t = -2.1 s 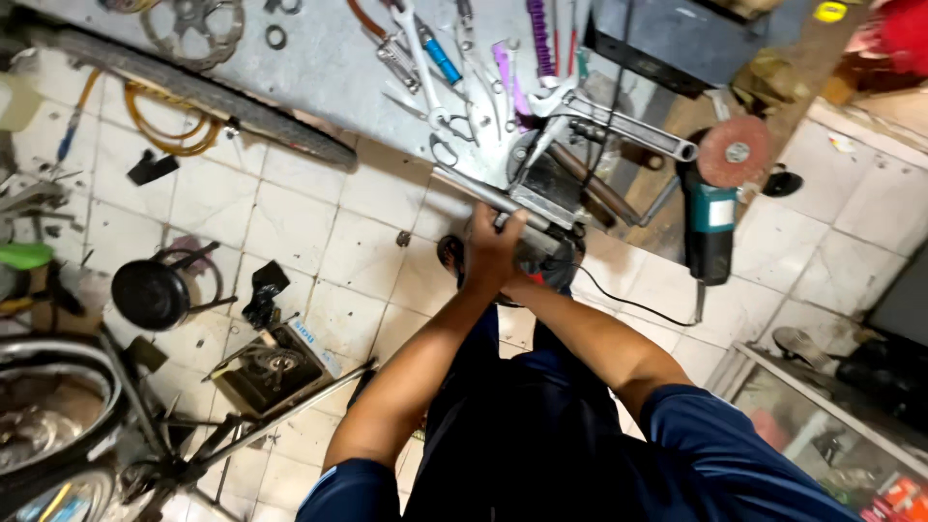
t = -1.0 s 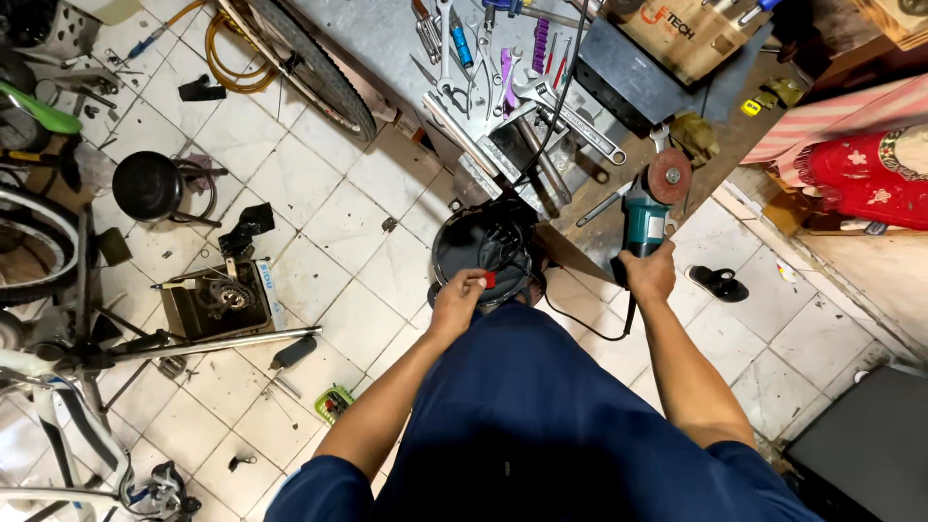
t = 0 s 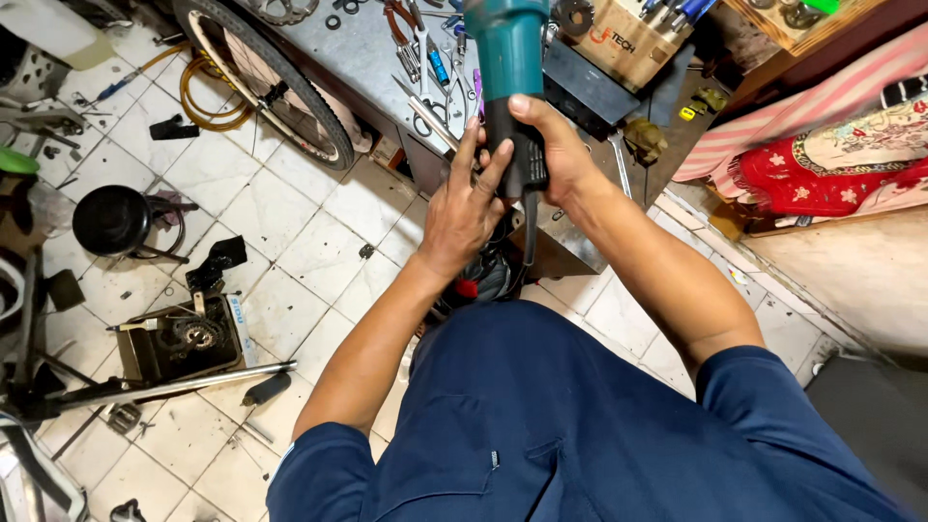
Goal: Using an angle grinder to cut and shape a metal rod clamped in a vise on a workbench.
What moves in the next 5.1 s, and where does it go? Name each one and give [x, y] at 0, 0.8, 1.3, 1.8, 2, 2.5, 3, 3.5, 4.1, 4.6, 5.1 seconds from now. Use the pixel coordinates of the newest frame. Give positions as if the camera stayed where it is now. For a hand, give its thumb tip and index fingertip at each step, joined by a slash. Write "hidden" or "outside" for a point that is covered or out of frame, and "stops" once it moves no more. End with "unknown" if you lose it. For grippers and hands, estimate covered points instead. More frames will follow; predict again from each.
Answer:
teal angle grinder: [509, 51] [486, 51] [436, 127] stops
left hand: [505, 200]/[510, 144] [502, 178]/[497, 136] [462, 156]/[445, 153] [462, 156]/[440, 162] [464, 153]/[442, 164] [465, 151]/[443, 161] [456, 152]/[435, 159] [466, 160]/[447, 166] stops
right hand: [510, 105]/[487, 114] [483, 106]/[482, 110] [453, 184]/[459, 161] [449, 182]/[450, 160] [447, 181]/[450, 159] [452, 181]/[451, 158] [442, 179]/[446, 159] [451, 185]/[453, 163] [448, 186]/[452, 166] [446, 184]/[451, 167] [446, 176]/[451, 166]

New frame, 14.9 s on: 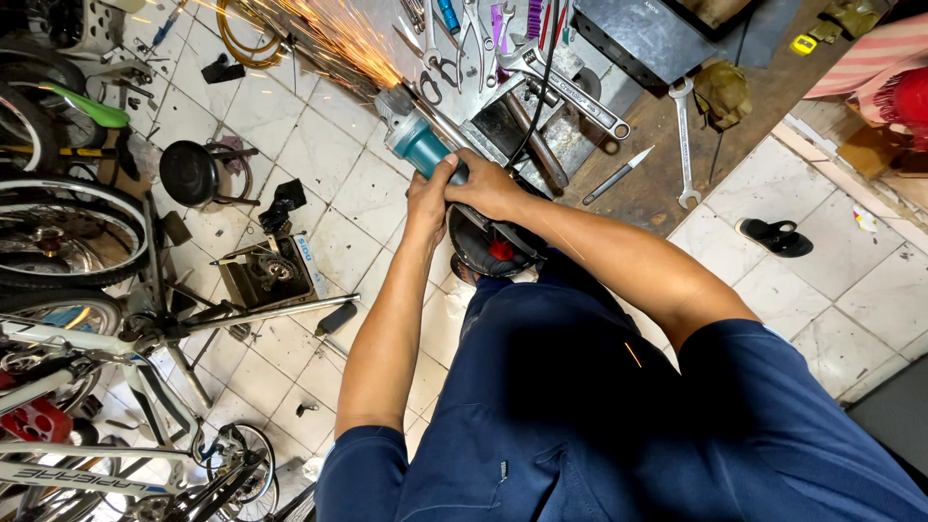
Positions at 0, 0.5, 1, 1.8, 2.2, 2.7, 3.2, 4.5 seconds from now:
teal angle grinder: [413, 138] [414, 136] [397, 203] [467, 233] [457, 241] [546, 224] [589, 243] [656, 192]
left hand: [458, 150]/[448, 160] [455, 153]/[446, 161] [436, 214]/[416, 195] [469, 359]/[442, 280] [457, 346]/[457, 296] [517, 311]/[525, 294] [554, 320]/[566, 301] [447, 265]/[444, 244]
right hand: [431, 188]/[446, 163] [430, 186]/[445, 163] [435, 244]/[425, 185] [508, 259]/[529, 230] [475, 262]/[500, 230] [552, 244]/[565, 224] [578, 265]/[595, 241] [623, 219]/[673, 213]

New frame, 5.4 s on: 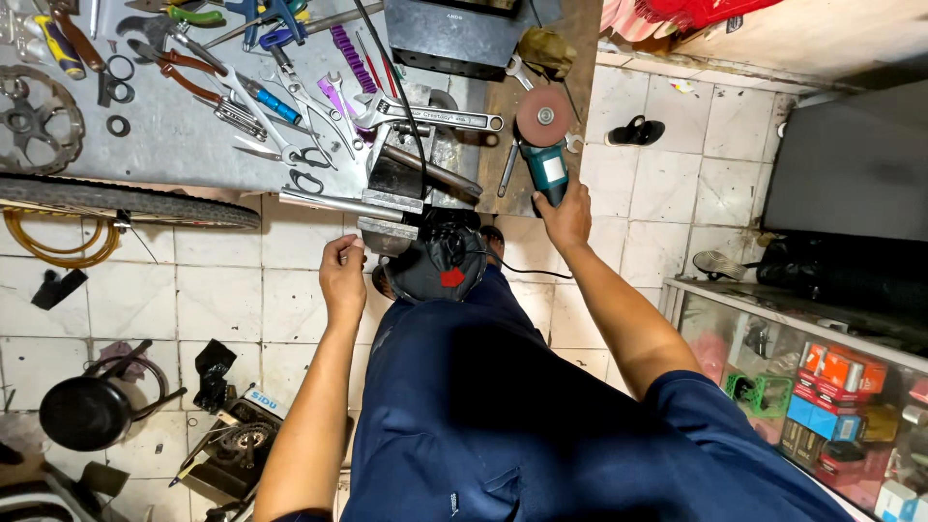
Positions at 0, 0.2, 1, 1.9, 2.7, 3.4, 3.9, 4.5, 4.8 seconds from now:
left hand: [356, 243]/[352, 239] [353, 238]/[348, 234] [362, 204]/[364, 217] [361, 208]/[363, 226] [358, 204]/[353, 196] [360, 207]/[353, 192] stops
right hand: [536, 195]/[571, 170] [538, 200]/[573, 173] [503, 254]/[498, 244] [393, 276]/[417, 280] [413, 281]/[427, 283] [417, 279]/[429, 282] [415, 278]/[419, 273] [416, 271]/[422, 269] [409, 268]/[416, 264]

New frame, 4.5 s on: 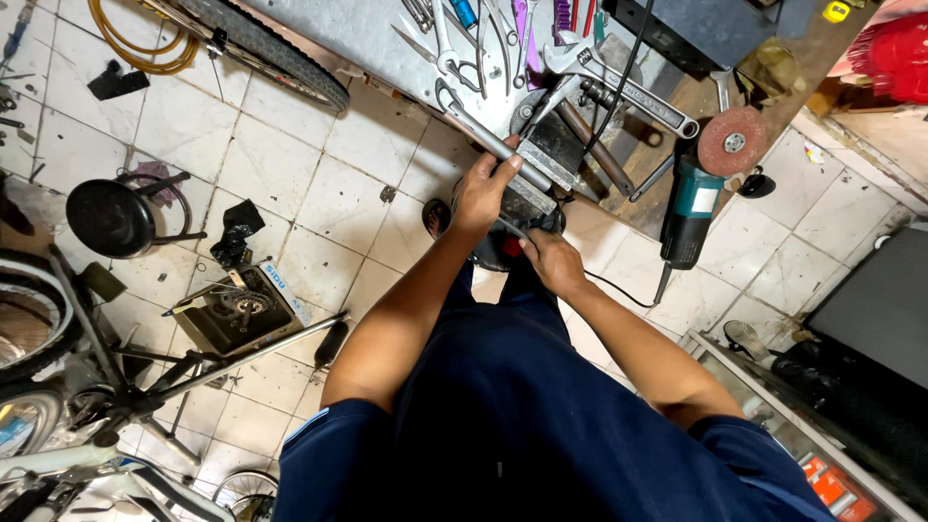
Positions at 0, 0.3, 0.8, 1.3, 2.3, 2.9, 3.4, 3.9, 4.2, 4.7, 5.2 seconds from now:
teal angle grinder: [700, 191] [700, 191] [700, 191] [700, 191] [700, 191] [700, 191] [700, 191] [707, 187] [721, 189] [685, 223] [660, 219]
left hand: [518, 160]/[514, 136] [518, 157]/[514, 131] [524, 166]/[514, 133] [520, 163]/[515, 137] [520, 162]/[513, 141] [524, 157]/[518, 131] [494, 193]/[481, 169] [509, 266]/[504, 250] [574, 281]/[571, 263] [753, 335]/[703, 261] [667, 379]/[618, 296]
right hand: [522, 241]/[524, 239] [512, 232]/[516, 229] [493, 225]/[495, 236] [494, 225]/[506, 234] [499, 234]/[503, 242] [458, 238]/[464, 237] [528, 272]/[531, 276] [668, 225]/[723, 206] [692, 234]/[734, 212] [685, 319]/[693, 235] [638, 293]/[645, 239]

